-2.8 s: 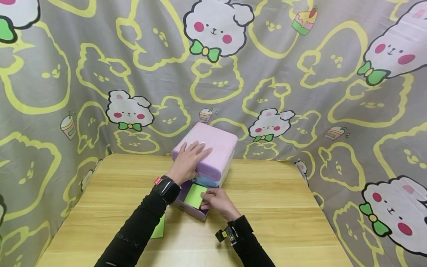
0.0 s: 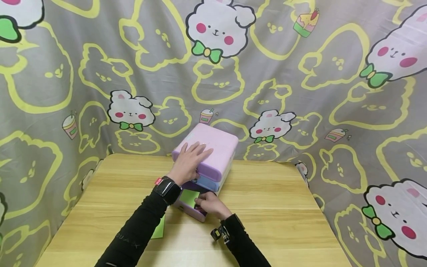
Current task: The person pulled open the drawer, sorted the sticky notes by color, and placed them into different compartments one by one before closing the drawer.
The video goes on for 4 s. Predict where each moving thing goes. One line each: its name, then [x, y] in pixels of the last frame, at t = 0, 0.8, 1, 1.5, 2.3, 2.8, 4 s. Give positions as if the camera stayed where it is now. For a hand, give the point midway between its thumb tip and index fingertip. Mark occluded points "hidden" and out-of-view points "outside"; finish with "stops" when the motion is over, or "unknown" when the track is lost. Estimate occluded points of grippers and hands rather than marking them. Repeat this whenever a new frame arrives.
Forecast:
green sticky note pad: [189, 198] [187, 197] [186, 196] [183, 195] [182, 194] [181, 194] hidden
right hand: [195, 206] [192, 204] [191, 204] [187, 202] [184, 201] [185, 200] [175, 206]

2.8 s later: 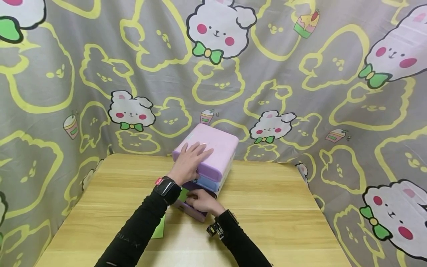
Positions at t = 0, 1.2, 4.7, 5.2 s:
right hand: [185, 200] [175, 206] unknown

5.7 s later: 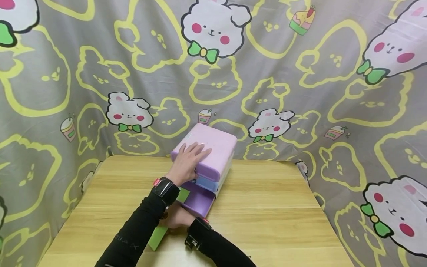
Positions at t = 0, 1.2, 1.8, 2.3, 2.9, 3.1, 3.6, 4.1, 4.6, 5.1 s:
green sticky note pad: hidden [162, 229] [167, 224] [171, 219] [173, 217] [174, 215] [176, 212] [179, 208] [182, 205] [186, 201]

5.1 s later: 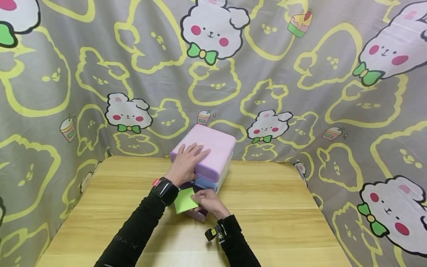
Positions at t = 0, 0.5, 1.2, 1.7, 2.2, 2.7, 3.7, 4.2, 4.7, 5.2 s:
right hand: [190, 201] [190, 199] [186, 203] [190, 199] [193, 199] [196, 199] [197, 201] [198, 205] [197, 207] [196, 211]

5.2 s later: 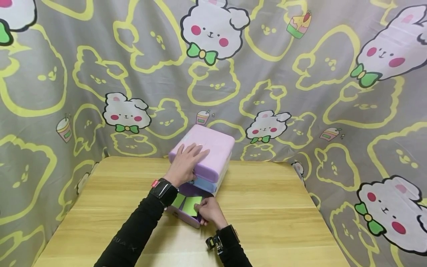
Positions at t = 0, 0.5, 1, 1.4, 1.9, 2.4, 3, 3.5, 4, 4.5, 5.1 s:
right hand: [195, 212] [194, 214] [193, 216] [192, 216] [192, 216] [190, 217] [194, 213] [190, 207] [180, 213] [175, 217] [171, 220]

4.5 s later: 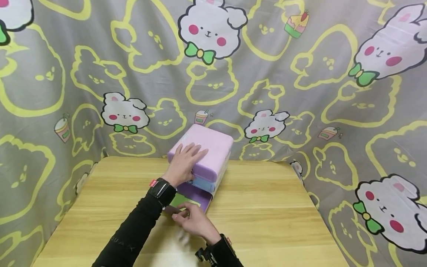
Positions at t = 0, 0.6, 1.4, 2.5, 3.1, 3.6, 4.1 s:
right hand: [173, 216] [170, 220] [166, 222] stops

